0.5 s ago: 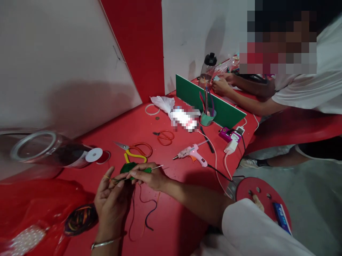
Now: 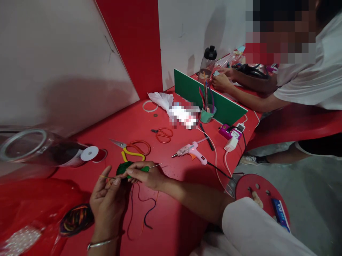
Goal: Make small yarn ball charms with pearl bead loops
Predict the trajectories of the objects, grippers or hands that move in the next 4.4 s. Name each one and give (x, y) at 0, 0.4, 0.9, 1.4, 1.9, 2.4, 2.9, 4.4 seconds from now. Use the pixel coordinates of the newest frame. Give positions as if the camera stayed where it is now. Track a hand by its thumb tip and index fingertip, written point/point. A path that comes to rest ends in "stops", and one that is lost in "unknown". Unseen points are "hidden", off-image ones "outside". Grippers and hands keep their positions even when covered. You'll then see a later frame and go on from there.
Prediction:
green-handled crochet hook: (139, 171) (140, 170) (139, 167) (136, 171) (133, 173) (132, 172) (134, 170) (134, 187)
multicolored yarn strand: (131, 195) (130, 194) (125, 195) (123, 196) (123, 196) (120, 195) (120, 196) (130, 207)
left hand: (121, 177)/(110, 166) (122, 176)/(108, 166) (115, 180)/(109, 164) (118, 179)/(103, 161) (117, 176)/(87, 167) (111, 177)/(86, 167) (109, 181)/(96, 162) (126, 189)/(113, 167)
right hand: (122, 170)/(124, 176) (125, 166)/(126, 175) (130, 164)/(133, 167) (128, 167)/(131, 169) (121, 178)/(123, 170) (124, 173)/(126, 168) (125, 172)/(126, 167) (121, 191)/(128, 180)

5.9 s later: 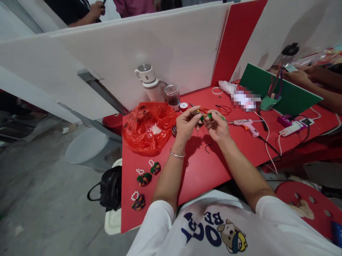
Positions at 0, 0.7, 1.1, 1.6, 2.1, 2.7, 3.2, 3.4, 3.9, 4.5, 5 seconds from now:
green-handled crochet hook: (215, 117) (215, 119) (215, 122) (207, 125) (214, 131) (216, 137) (217, 130) (212, 132) (212, 134) (219, 135) (219, 138)
left hand: (203, 114)/(201, 107) (199, 115)/(199, 106) (201, 117)/(197, 101) (198, 113)/(187, 96) (196, 121)/(196, 110) (197, 124)/(199, 113) (202, 122)/(199, 101) (203, 119)/(192, 94) (197, 122)/(195, 101) (196, 129)/(202, 113) (196, 128)/(201, 113)
right hand: (211, 112)/(209, 112) (213, 114)/(210, 114) (211, 117)/(208, 116) (205, 122)/(202, 116) (208, 128)/(205, 123) (205, 133)/(203, 129) (209, 126)/(206, 122) (202, 129)/(202, 124) (202, 134)/(201, 128) (210, 138)/(207, 132) (206, 139)/(202, 136)

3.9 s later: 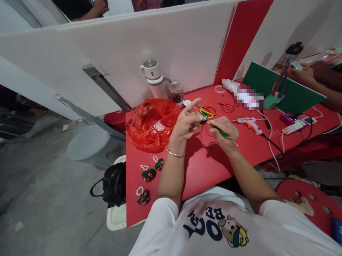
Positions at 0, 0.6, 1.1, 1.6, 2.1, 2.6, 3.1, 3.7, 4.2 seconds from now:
green-handled crochet hook: (219, 130) (226, 131) (226, 133) (222, 132) (223, 130) (220, 128) (210, 127) (217, 135) (222, 136)
left hand: (204, 118)/(201, 98) (203, 124)/(208, 110) (202, 124)/(207, 110) (204, 122)/(206, 106) (208, 121)/(207, 100) (208, 119)/(203, 98) (201, 113)/(192, 93) (199, 119)/(200, 104) (201, 122)/(204, 109)
right hand: (208, 130)/(208, 124) (216, 134)/(213, 128) (213, 135)/(209, 132) (210, 134)/(207, 131) (214, 130)/(212, 123) (214, 125)/(211, 119) (204, 124)/(202, 117) (208, 130)/(205, 126) (212, 134)/(206, 132)

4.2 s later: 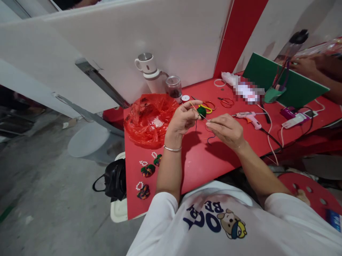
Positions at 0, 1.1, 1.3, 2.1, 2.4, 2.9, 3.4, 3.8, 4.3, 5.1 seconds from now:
green-handled crochet hook: (220, 131) (222, 122) (221, 121) (220, 120) (221, 118) (222, 118) (226, 116) (227, 117) stops
left hand: (198, 117)/(202, 104) (197, 115)/(197, 109) (197, 114)/(197, 109) (198, 115)/(198, 110) (201, 117)/(201, 112) (205, 118)/(203, 115) (205, 117)/(204, 113) (206, 118)/(203, 115) (207, 118)/(205, 117) (205, 115)/(204, 116)
right hand: (209, 129)/(204, 127) (214, 118)/(209, 117) (212, 117)/(207, 116) (211, 115)/(207, 115) (217, 111)/(210, 114) (218, 109)/(211, 115) (225, 106)/(215, 113) (225, 108)/(216, 114) (227, 106)/(217, 114) (222, 112)/(217, 115)

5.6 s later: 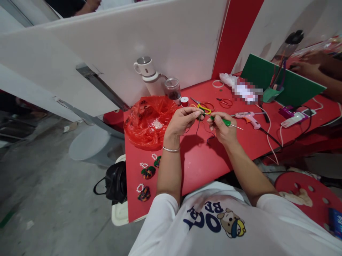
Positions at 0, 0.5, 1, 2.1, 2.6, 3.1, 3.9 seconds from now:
green-handled crochet hook: (221, 121) (221, 120) (222, 121) (223, 103) (225, 98) (233, 102) (230, 109)
multicolored yarn strand: (199, 125) (203, 126) (202, 126) (211, 110) (212, 108) (220, 112) (217, 120)
left hand: (202, 112)/(203, 113) (208, 118)/(207, 106) (207, 114)/(206, 105) (215, 98)/(211, 83) (217, 97)/(208, 80) (223, 105)/(214, 89) (219, 109)/(206, 88)
right hand: (215, 116)/(211, 115) (219, 115)/(213, 114) (219, 115)/(215, 115) (214, 100)/(214, 100) (222, 94)/(216, 98) (232, 95)/(221, 104) (224, 104)/(217, 106)

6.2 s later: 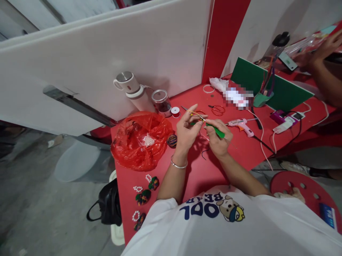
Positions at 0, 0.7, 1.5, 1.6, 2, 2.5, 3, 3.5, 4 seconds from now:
green-handled crochet hook: (214, 129) (214, 131) (219, 138) (219, 138) (218, 137) (219, 139) (216, 139) (218, 132) (212, 132)
multicolored yarn strand: (203, 134) (203, 134) (198, 136) (197, 136) (195, 136) (194, 137) (199, 136) (201, 136) (200, 134)
left hand: (203, 121)/(198, 104) (207, 121)/(190, 100) (202, 125)/(194, 105) (201, 125)/(195, 107) (198, 128)/(197, 113) (198, 130)/(198, 116) (202, 126)/(197, 107) (205, 125)/(195, 104) (202, 121)/(187, 101)
right hand: (207, 126)/(203, 121) (206, 129)/(203, 123) (206, 136)/(205, 131) (207, 137)/(205, 132) (208, 139)/(204, 138) (209, 141)/(204, 140) (206, 138)/(206, 132) (210, 130)/(206, 125) (204, 130)/(203, 124)

